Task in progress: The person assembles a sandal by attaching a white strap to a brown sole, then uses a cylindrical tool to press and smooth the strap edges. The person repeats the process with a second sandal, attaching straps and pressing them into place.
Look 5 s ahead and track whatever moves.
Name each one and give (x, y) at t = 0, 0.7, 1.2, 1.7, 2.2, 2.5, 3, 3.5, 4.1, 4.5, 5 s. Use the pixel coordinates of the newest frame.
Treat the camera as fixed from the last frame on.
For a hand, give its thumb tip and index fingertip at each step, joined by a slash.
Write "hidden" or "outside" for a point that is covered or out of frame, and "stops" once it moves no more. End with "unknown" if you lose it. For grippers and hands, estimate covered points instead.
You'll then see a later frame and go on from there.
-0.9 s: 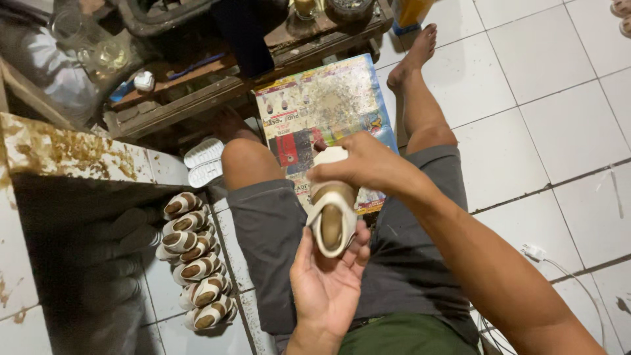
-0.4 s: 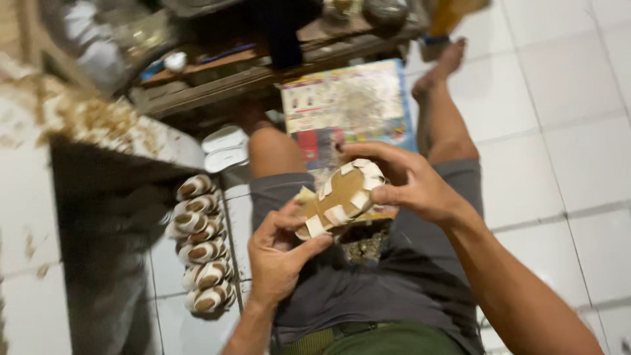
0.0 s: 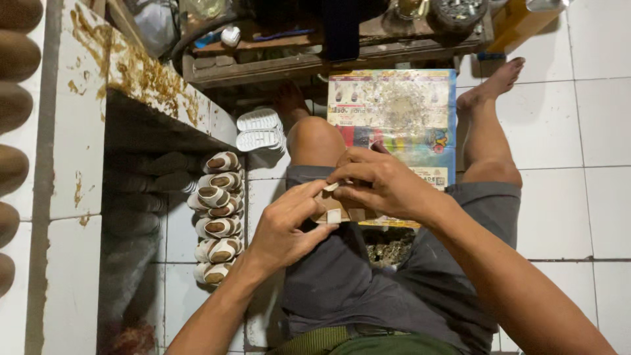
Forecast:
small sandal with white straps and brown sole: (343, 204) (343, 213) (354, 208) (387, 183) (390, 193) (383, 205) (389, 254) (397, 288) (400, 301) (409, 301) (414, 307)
left hand: (333, 226)/(319, 211) (333, 234)/(320, 223) (332, 236)/(325, 213) (381, 233)/(335, 190) (389, 231)/(376, 181) (389, 236)/(376, 196) (382, 252)/(388, 233) (387, 270)/(397, 254) (390, 278)/(399, 284) (406, 285)/(412, 279) (414, 301)/(410, 295)
right hand: (340, 195)/(333, 180) (351, 217)/(334, 203) (357, 240)/(356, 226) (395, 217)/(379, 192) (403, 223)/(393, 191) (398, 230)/(386, 202) (423, 251)/(407, 222) (424, 279)/(410, 247) (421, 287)/(400, 265) (424, 289)/(409, 270) (425, 305)/(417, 292)

